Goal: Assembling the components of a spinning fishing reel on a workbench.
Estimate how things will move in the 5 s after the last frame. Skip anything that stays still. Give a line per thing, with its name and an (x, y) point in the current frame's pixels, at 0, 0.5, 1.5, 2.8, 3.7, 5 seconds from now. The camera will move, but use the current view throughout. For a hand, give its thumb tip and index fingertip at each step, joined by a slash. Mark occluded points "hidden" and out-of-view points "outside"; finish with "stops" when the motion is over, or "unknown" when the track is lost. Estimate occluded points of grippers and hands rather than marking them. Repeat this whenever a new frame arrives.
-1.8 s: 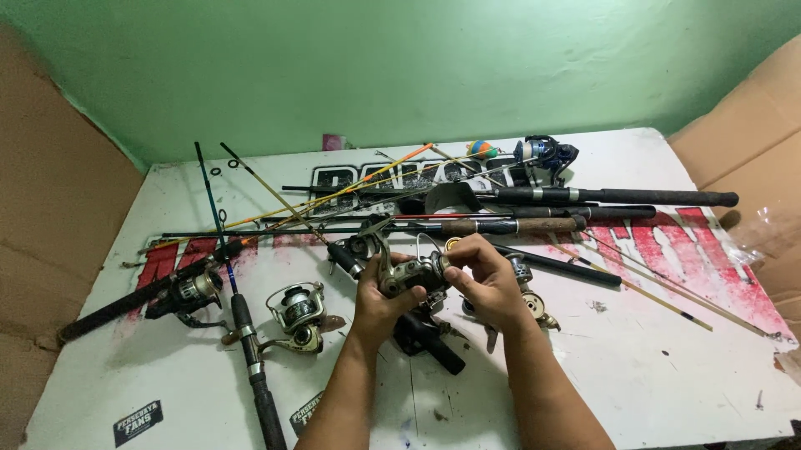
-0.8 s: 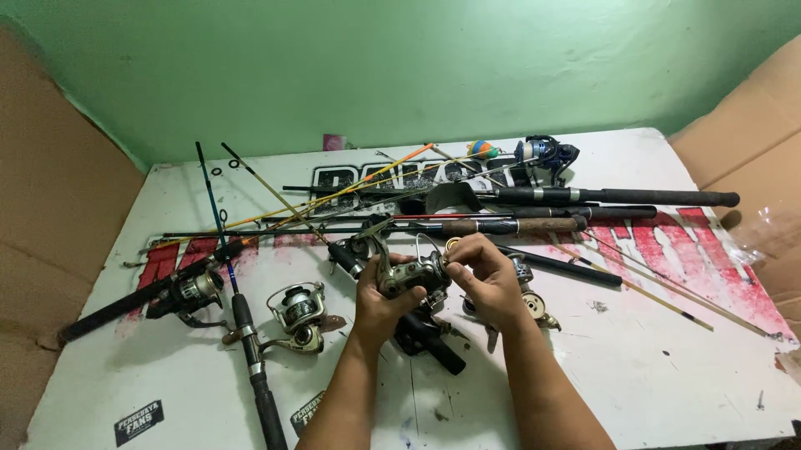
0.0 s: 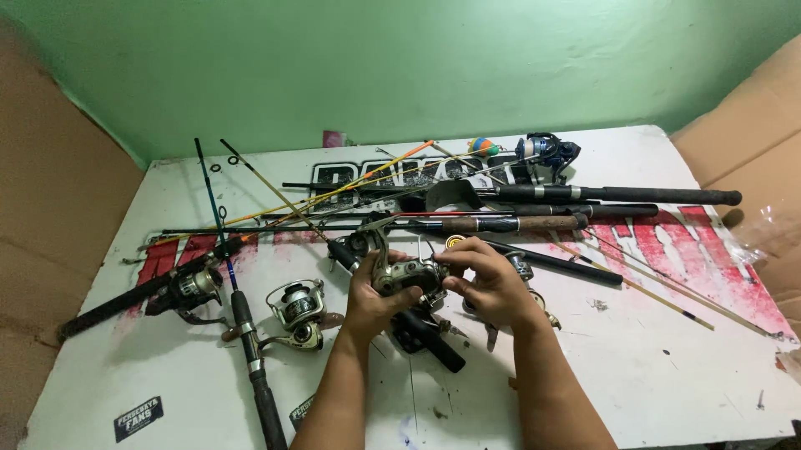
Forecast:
silver and black spinning reel: (407, 273) (404, 250) (402, 247) (408, 253) (407, 255) (408, 260)
left hand: (425, 293)/(404, 257) (421, 270)/(388, 226) (415, 265)/(389, 238) (423, 270)/(397, 238) (413, 268)/(391, 236) (431, 283)/(396, 245)
right hand: (444, 280)/(437, 257) (449, 260)/(447, 245) stops

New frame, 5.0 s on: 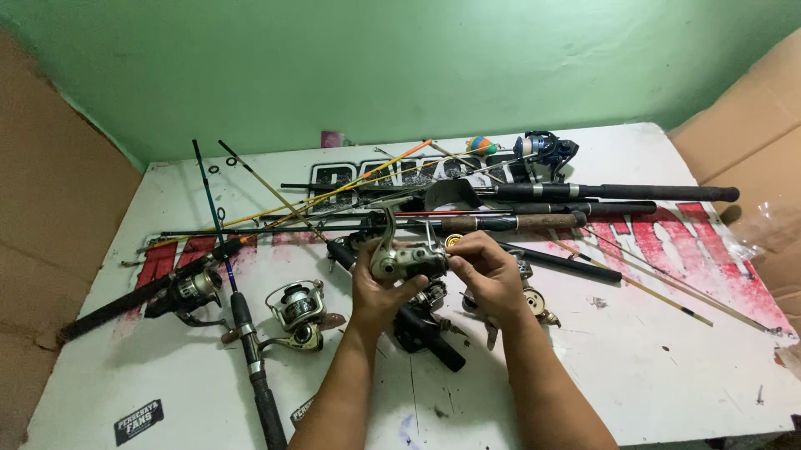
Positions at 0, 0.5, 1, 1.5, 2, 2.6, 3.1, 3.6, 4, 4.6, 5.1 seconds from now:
left hand: (431, 280)/(396, 242) (423, 278)/(389, 240) (414, 274)/(393, 240) (423, 279)/(395, 239) (418, 278)/(391, 240) (419, 275)/(390, 239) (424, 280)/(395, 241) (421, 281)/(393, 244) (423, 277)/(394, 243) (430, 285)/(394, 240) (434, 289)/(397, 241)

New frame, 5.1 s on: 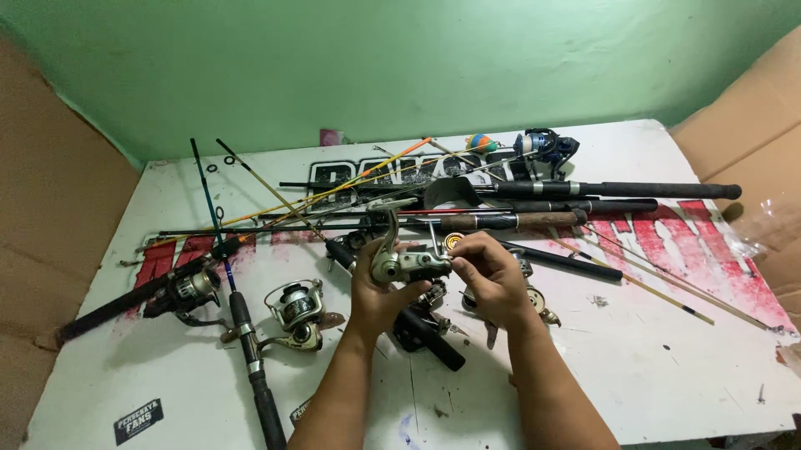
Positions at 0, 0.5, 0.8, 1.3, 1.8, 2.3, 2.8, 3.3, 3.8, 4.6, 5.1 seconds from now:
silver and black spinning reel: (408, 262) (396, 252) (384, 246) (387, 247) (390, 248) (386, 253) (386, 252) (394, 256) (394, 251) (400, 261) (399, 251)
gray-brown cleaning rag: (483, 319) (483, 319) (483, 319) (483, 300) (448, 248) (421, 248) (409, 241) (418, 245) (419, 249) (429, 254) (417, 260)
left hand: (433, 289)/(397, 241) (386, 265)/(372, 249) (369, 259)/(364, 240) (390, 265)/(378, 244) (388, 257)/(377, 242) (412, 265)/(389, 240) (397, 257)/(378, 231) (422, 270)/(395, 220) (413, 263)/(390, 219) (407, 273)/(393, 223) (400, 267)/(378, 216)
right hand: (452, 262)/(449, 256) (495, 238)/(498, 227) (518, 245)/(520, 235) (493, 293)/(483, 284) (473, 220)/(475, 203) (423, 259)/(415, 247) (410, 268)/(405, 263) (431, 252)/(428, 241) (427, 258)/(424, 248) (432, 258)/(426, 244) (426, 258)/(420, 247)

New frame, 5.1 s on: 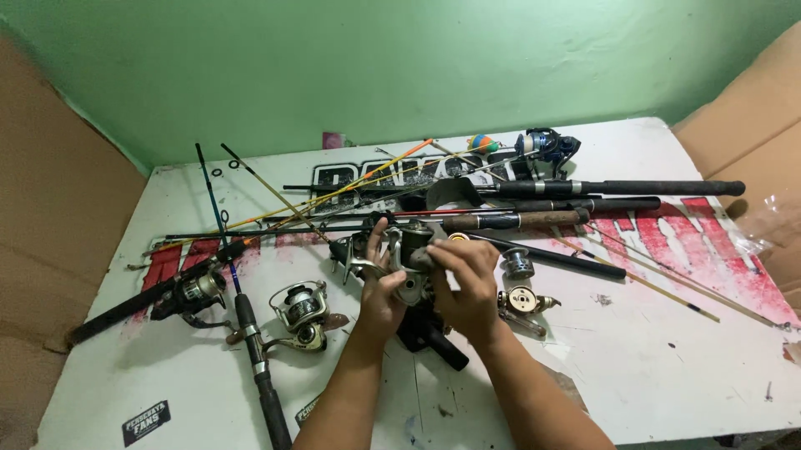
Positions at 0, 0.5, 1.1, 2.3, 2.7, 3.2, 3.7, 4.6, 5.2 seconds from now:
left hand: (406, 270)/(383, 219) (396, 265)/(379, 223) (394, 261)/(393, 238) (404, 265)/(396, 243) (419, 274)/(413, 253) (396, 263)/(396, 246) (391, 253)/(409, 234) (407, 263)/(404, 235) (402, 260)/(412, 241)
right hand: (432, 260)/(426, 250) (424, 268)/(416, 254) (431, 262)/(425, 250) (426, 258)/(426, 247) (424, 261)/(423, 254) (422, 264)/(422, 254) (440, 249)/(438, 239) (420, 270)/(418, 266) (427, 255)/(430, 247)

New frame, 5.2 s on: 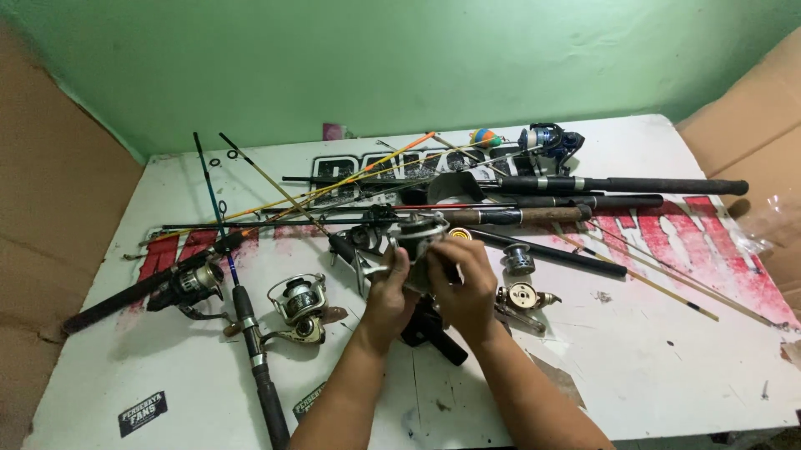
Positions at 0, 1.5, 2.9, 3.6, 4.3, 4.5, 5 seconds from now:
left hand: (400, 256)/(410, 236) (414, 262)/(411, 227) (416, 262)/(406, 223) (413, 271)/(398, 234) (425, 273)/(413, 235) (430, 273)/(406, 227) (431, 271)/(421, 230)

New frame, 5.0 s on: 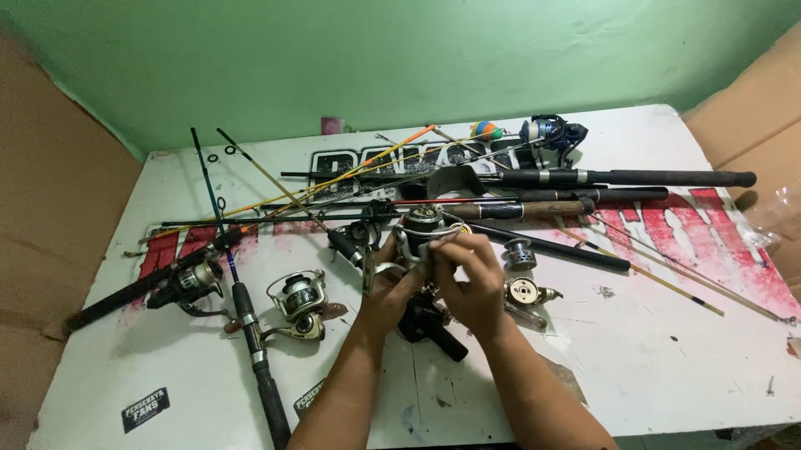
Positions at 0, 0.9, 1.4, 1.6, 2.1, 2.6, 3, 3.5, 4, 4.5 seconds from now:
silver and black spinning reel: (417, 239) (412, 238) (410, 235) (410, 236) (411, 238) (403, 236) (399, 236) (397, 235) (399, 234) (390, 236)
gray-brown cleaning rag: (427, 260) (428, 260) (418, 262) (431, 256) (426, 259) (408, 267) (408, 276) (404, 276) (416, 273) (408, 277)
left hand: (431, 265)/(420, 223) (416, 262)/(416, 233) (409, 272)/(412, 255) (415, 261)/(413, 233) (421, 261)/(414, 230) (405, 256)/(396, 231) (401, 260)/(393, 235) (377, 253)/(385, 238) (384, 247)/(402, 234) (394, 252)/(405, 234)
right hand: (437, 248)/(431, 244) (436, 246)/(432, 241) (425, 255)/(422, 247) (441, 243)/(438, 237) (437, 247)/(434, 241) (416, 262)/(412, 255) (419, 262)/(416, 255) (415, 268)/(412, 260) (423, 259)/(431, 238) (412, 272)/(407, 260)

